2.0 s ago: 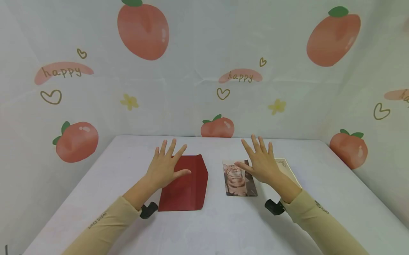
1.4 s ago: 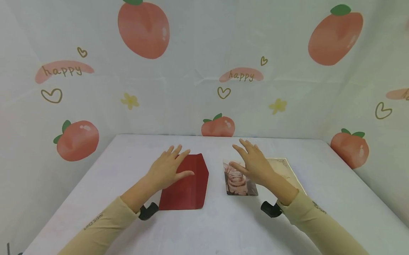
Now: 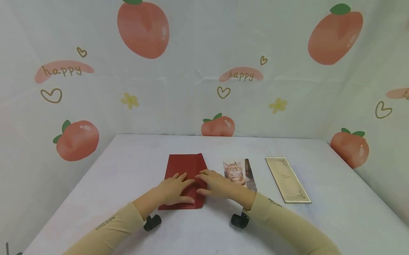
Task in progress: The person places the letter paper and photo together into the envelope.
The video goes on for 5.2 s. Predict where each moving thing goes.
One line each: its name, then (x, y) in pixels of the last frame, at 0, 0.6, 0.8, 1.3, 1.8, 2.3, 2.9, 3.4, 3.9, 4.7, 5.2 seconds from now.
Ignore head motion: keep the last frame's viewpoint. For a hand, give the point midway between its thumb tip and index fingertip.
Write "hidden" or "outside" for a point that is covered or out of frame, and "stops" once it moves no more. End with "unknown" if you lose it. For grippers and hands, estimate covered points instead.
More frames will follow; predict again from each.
right hand: (194, 186) (195, 188) (195, 189) (195, 192) (196, 192) (195, 191) (200, 183) (216, 175) (238, 168) (250, 175) (249, 177)

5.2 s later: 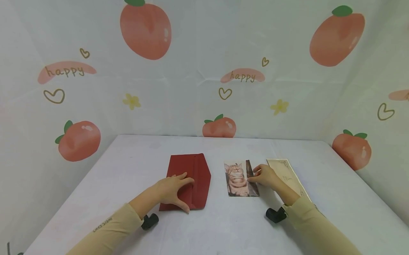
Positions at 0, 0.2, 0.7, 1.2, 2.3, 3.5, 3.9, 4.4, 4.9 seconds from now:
cat photo: (241, 178) (241, 178) (241, 177) (240, 173) (236, 167) (227, 170) (222, 172) (217, 174) (213, 176)
right hand: (251, 178) (251, 178) (252, 174) (252, 169) (248, 162) (238, 165) (234, 166) (228, 169) (224, 171)

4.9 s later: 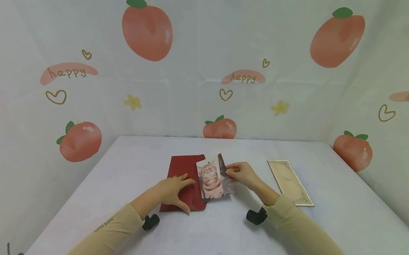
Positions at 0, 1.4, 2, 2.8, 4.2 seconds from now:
cat photo: (214, 177) (200, 180) (199, 180) stops
right hand: (224, 171) (210, 174) (206, 174) (202, 175) (196, 177)

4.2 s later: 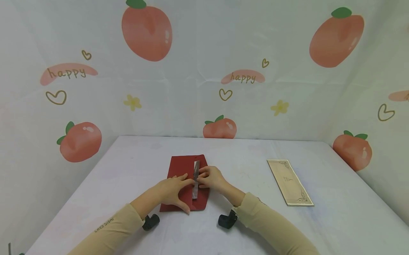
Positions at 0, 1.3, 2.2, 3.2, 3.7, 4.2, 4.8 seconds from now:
right hand: (195, 177) (193, 175) (192, 176) (204, 174) (219, 172) (240, 167) (267, 166)

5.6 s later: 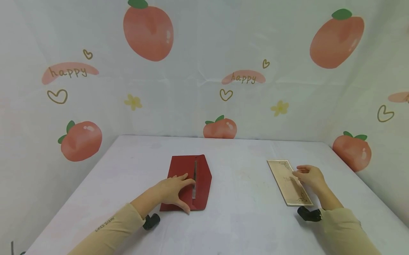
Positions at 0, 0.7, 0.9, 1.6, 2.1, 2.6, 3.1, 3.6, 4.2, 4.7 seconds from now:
cream letter paper: (289, 181) (289, 181) (289, 182) (289, 181) (288, 180) (287, 178) (282, 177) (276, 175) (271, 175) (264, 173)
right hand: (297, 172) (295, 178) (295, 179) (297, 179) (299, 174) (295, 172) (292, 170) (284, 168) (278, 167) (270, 165)

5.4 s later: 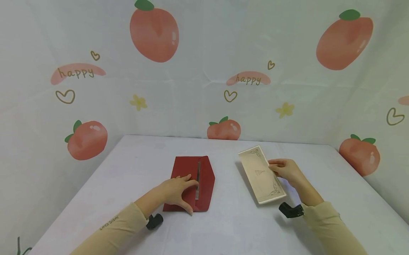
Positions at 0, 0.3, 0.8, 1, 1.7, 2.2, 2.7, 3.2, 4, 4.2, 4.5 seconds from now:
cream letter paper: (261, 174) (260, 174) (255, 174) (253, 174) (244, 173) (238, 174) (233, 176) (228, 176) (221, 177) (220, 178) (218, 178)
right hand: (268, 166) (266, 165) (261, 165) (259, 165) (250, 164) (244, 165) (239, 167) (234, 167) (228, 168) (227, 169) (225, 169)

